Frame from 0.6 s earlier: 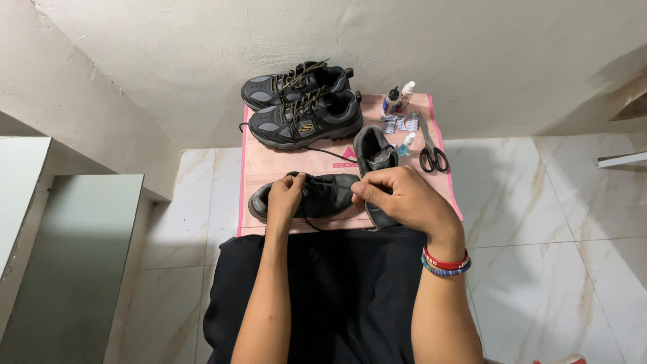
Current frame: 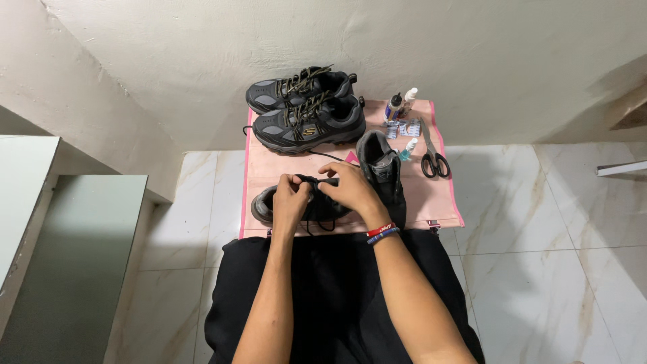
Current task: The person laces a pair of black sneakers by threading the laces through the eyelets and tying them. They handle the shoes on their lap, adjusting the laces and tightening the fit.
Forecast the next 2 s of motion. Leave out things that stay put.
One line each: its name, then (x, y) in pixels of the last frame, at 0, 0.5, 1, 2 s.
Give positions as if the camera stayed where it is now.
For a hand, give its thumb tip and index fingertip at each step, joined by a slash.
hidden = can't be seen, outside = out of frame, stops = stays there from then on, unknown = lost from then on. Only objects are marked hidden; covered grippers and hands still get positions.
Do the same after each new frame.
left hand: (306, 188)/(302, 185) (299, 191)/(303, 167) (292, 173)/(291, 149) (307, 214)/(293, 199)
right hand: (319, 185)/(317, 171) (312, 184)/(310, 171) (314, 189)/(319, 196) (332, 192)/(338, 199)

